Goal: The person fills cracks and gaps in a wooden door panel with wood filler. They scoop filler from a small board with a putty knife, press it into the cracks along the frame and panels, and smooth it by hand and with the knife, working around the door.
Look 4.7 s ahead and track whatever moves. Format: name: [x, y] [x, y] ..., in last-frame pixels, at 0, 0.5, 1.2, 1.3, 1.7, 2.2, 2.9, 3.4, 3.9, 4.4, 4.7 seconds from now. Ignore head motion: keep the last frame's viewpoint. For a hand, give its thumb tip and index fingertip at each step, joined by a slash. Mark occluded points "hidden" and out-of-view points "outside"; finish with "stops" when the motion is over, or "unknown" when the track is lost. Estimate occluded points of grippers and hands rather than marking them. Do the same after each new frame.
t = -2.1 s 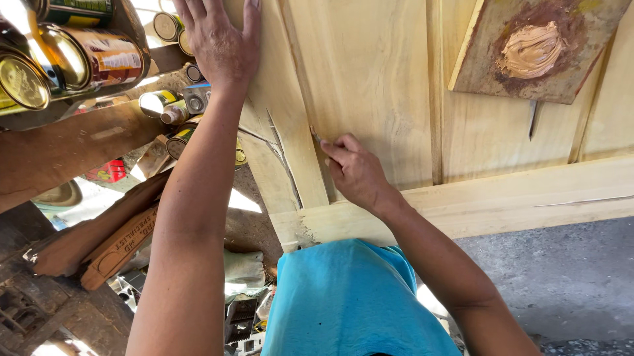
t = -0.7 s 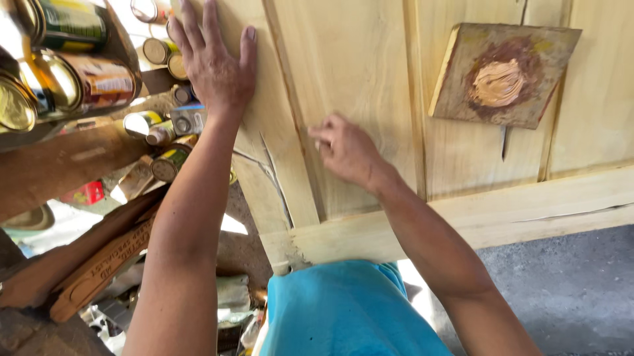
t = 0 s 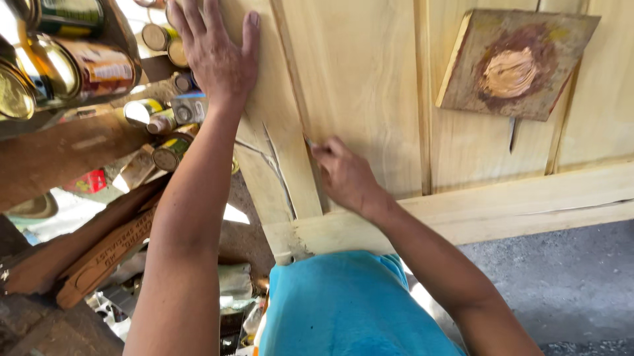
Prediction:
thin dark putty knife blade: [333, 166] [335, 172] [336, 133] [319, 98] [342, 201] [338, 179] [331, 181] [333, 178] [340, 205] [343, 208] [321, 89]
left hand: [253, 17]/outside [241, 14]/outside [246, 79]/[193, 52] [246, 79]/[193, 54] [246, 80]/[195, 54] [246, 79]/[195, 53] [241, 70]/[199, 56] [244, 70]/[195, 51] [243, 72]/[194, 48] [243, 73]/[192, 51] [243, 77]/[193, 55]
right hand: [323, 166]/[312, 152] [324, 172]/[311, 157] [327, 130]/[321, 113] [312, 103]/[305, 87] [330, 199]/[322, 183] [337, 183]/[321, 163] [325, 180]/[316, 166] [326, 181]/[317, 166] [323, 191]/[314, 172] [328, 196]/[318, 180] [306, 80]/[301, 59]

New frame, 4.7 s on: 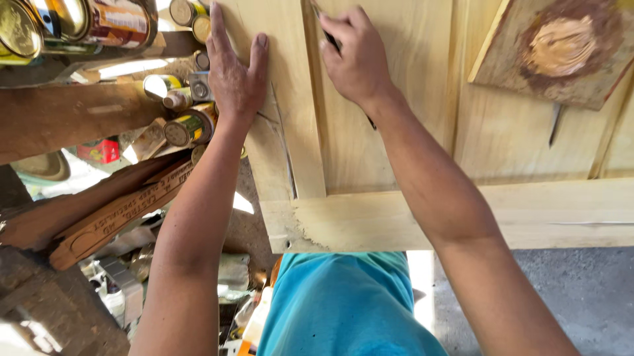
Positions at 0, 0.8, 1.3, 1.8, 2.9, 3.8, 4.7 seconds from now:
thin dark putty knife blade: [343, 61] [334, 110] [339, 71] [346, 197] [517, 121] [355, 94] [368, 104]
left hand: [261, 41]/[211, 8] [263, 41]/[210, 7] [259, 41]/[209, 8] [260, 42]/[212, 9] [258, 38]/[206, 4] [276, 182]/[248, 182] [280, 175]/[253, 178]
right hand: [327, 48]/[325, 25] [316, 88]/[313, 63] [323, 52]/[321, 28] [335, 196]/[328, 174] [510, 113]/[513, 92] [350, 127]/[342, 141] [335, 146]/[334, 145]

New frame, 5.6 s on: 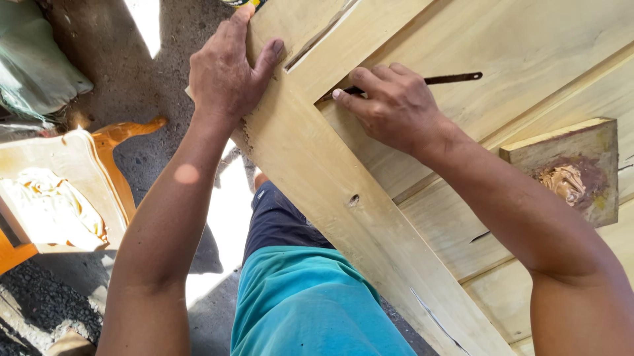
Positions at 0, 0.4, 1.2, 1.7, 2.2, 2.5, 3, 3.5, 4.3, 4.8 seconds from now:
thin dark putty knife blade: [401, 86] [418, 88] [407, 94] [406, 90] [402, 90] [404, 86] [405, 89] [412, 78] [538, 131] [504, 264]
left hand: [281, 43]/[247, 9] [281, 44]/[249, 12] [281, 46]/[250, 14] [281, 46]/[249, 13] [283, 47]/[250, 16] [283, 47]/[249, 16] [281, 47]/[248, 15] [281, 47]/[248, 14] [275, 47]/[247, 12] [261, 48]/[245, 12]
right hand: [355, 99]/[341, 97] [352, 101]/[343, 99] [372, 104]/[347, 97] [367, 100]/[348, 102] [354, 102]/[340, 101] [359, 101]/[342, 98] [361, 97]/[344, 96] [366, 96]/[349, 95] [498, 123]/[508, 97] [507, 236]/[520, 224]

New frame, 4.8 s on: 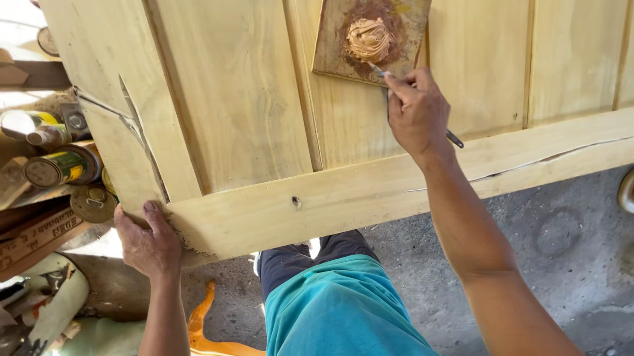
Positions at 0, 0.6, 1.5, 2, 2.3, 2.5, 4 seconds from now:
thin dark putty knife blade: [416, 105] [330, 166] [240, 191] [249, 171] [243, 87] [213, 80] [195, 75]
left hand: [147, 205]/[121, 201] [150, 200]/[125, 199] [159, 201]/[131, 194] [161, 200]/[129, 195] [159, 199]/[125, 201] [158, 198]/[124, 204] [158, 194]/[135, 208]
right hand: [392, 91]/[386, 76] [312, 144]/[306, 129] [220, 173]/[214, 160] [229, 171]/[217, 159] [244, 112]/[221, 129] [211, 122]/[203, 132] [193, 118]/[191, 132]

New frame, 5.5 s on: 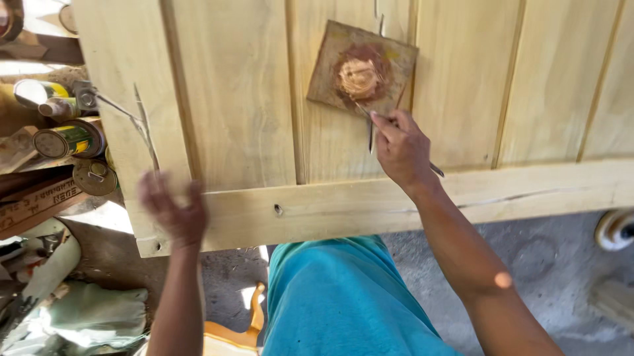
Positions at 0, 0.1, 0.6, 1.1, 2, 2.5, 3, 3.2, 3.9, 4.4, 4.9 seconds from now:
thin dark putty knife blade: [400, 140] [399, 140] [401, 134] [327, 178] [281, 165] [294, 151] [286, 155] [273, 164] [262, 168] [266, 169] [259, 178]
left hand: [193, 178]/[162, 167] [228, 169]/[210, 157] [321, 110]/[311, 90] [130, 138]/[107, 127] [144, 168]/[132, 170] [143, 168]/[129, 170] [145, 165]/[133, 169] stops
right hand: [382, 131]/[375, 117] [377, 127]/[372, 114] [375, 120]/[367, 108] [305, 183]/[294, 180] [264, 180]/[256, 184] [270, 179]/[268, 179] [250, 180]/[246, 185] [245, 181]/[241, 184] [246, 178]/[228, 180] [238, 186]/[231, 188] [235, 188]/[228, 191]

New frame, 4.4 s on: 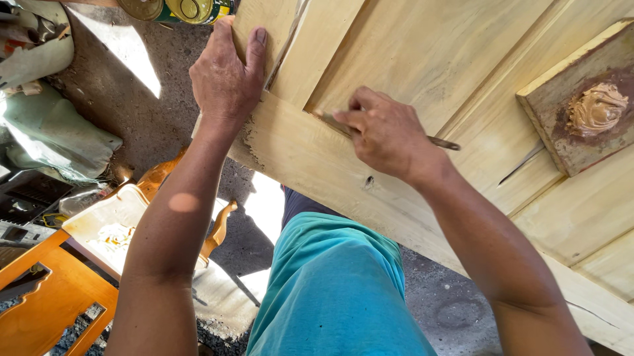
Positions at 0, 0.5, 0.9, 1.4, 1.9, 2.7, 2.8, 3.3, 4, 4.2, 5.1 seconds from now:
thin dark putty knife blade: [386, 131] [373, 135] [411, 149] [424, 149] [435, 178] [445, 170] [456, 168] [441, 174] [393, 143] [436, 175] [376, 142]
left hand: [260, 30]/[238, 22] [261, 31]/[238, 25] [258, 32]/[236, 23] [246, 33]/[228, 36] [238, 34]/[222, 28] [240, 33]/[221, 28] [239, 33]/[220, 29] [241, 31]/[223, 29] [252, 35]/[233, 33] stops
right hand: [344, 128]/[330, 122] [339, 128]/[326, 124] [368, 151]/[359, 147] [389, 155]/[367, 148] [404, 171]/[386, 160] [408, 169]/[388, 163] [411, 167]/[388, 159] [407, 170]/[384, 161] [377, 145]/[357, 137] [396, 168]/[376, 160] [337, 136]/[322, 125]

